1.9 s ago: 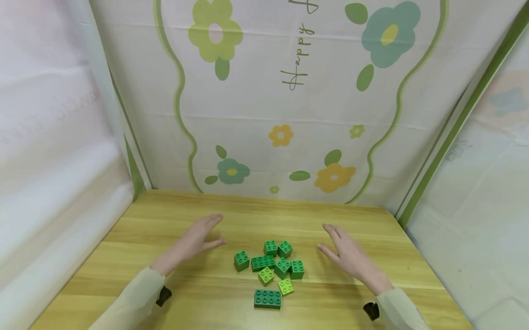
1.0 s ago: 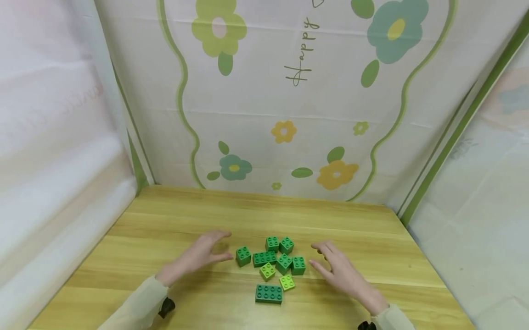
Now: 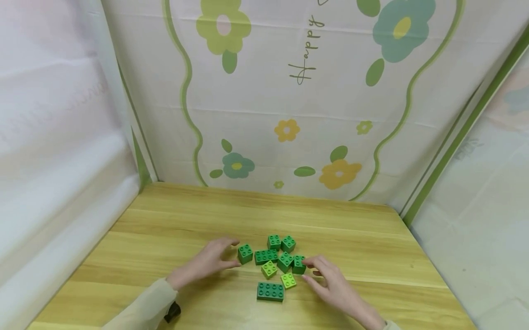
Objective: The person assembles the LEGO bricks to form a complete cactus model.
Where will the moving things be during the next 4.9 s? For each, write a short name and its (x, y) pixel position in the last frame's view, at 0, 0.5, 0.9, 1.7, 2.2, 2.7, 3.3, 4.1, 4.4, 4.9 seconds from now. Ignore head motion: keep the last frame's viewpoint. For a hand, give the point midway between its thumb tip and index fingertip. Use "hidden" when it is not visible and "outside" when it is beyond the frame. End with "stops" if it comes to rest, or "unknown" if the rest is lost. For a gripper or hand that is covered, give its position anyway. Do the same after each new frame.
green square brick: (246, 254) (246, 254) (246, 254) (245, 253) (245, 252) (245, 254) (246, 257) (249, 266) (251, 272) (258, 280)
dark green long brick: (270, 291) (270, 291) (270, 291) (270, 291) (270, 291) (276, 293) (277, 293) (282, 287) (283, 283) (283, 279)
left hand: (239, 256) (241, 256) (241, 257) (243, 258) (244, 257) (243, 259) (244, 262) (247, 270) (250, 275) (256, 284)
right hand: (303, 273) (298, 278) (288, 286) (277, 293) (274, 294) (279, 298) (274, 298) (280, 290) (282, 287) (281, 283)

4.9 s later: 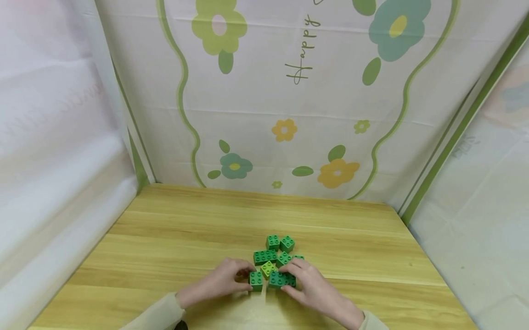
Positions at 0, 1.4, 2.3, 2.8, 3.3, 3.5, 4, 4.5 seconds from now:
green square brick: (256, 280) (262, 293) stops
dark green long brick: (282, 280) (271, 282) stops
right hand: (280, 283) (267, 287) (264, 285) stops

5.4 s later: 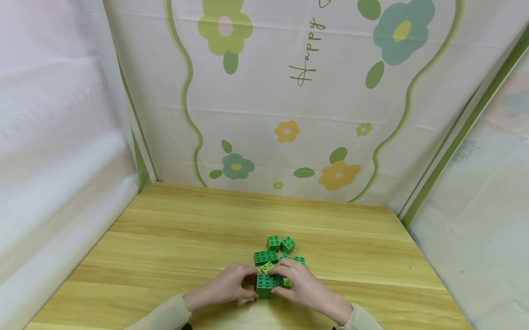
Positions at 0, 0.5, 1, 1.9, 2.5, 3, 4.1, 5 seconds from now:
dark green long brick: (269, 281) (270, 282) (270, 283) (276, 286) stops
left hand: (260, 294) (259, 294) (259, 295) (265, 296) (268, 296) (262, 286) (268, 273) (266, 272)
right hand: (269, 285) (273, 285) (275, 287) (280, 289) stops

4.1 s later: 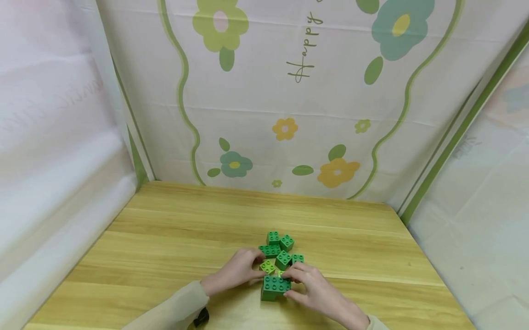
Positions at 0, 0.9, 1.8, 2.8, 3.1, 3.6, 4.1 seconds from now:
lime green square brick: (267, 268) (264, 266) (259, 264) (265, 268) (267, 272) (270, 277) (271, 279)
left hand: (266, 272) (265, 270) (259, 268) (266, 273) (268, 275) (270, 280) (271, 283)

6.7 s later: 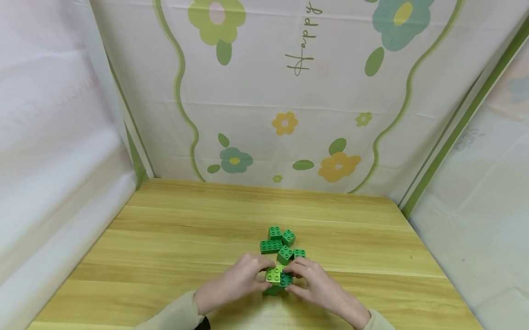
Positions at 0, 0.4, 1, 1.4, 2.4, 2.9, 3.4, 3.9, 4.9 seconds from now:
left hand: (274, 281) (273, 281) (274, 282) (274, 282) (266, 258) (263, 249) stops

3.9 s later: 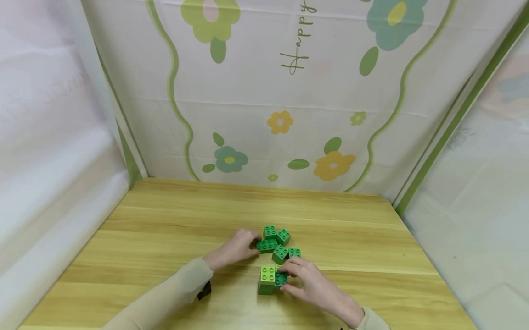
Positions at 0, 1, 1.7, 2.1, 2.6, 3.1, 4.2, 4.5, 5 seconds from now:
green long brick: (266, 246) (262, 247) (256, 247) (255, 250) (254, 252) (258, 258) (260, 266) stops
left hand: (260, 251) (260, 250) (254, 251) (252, 253) (251, 255) (255, 261) (257, 269) stops

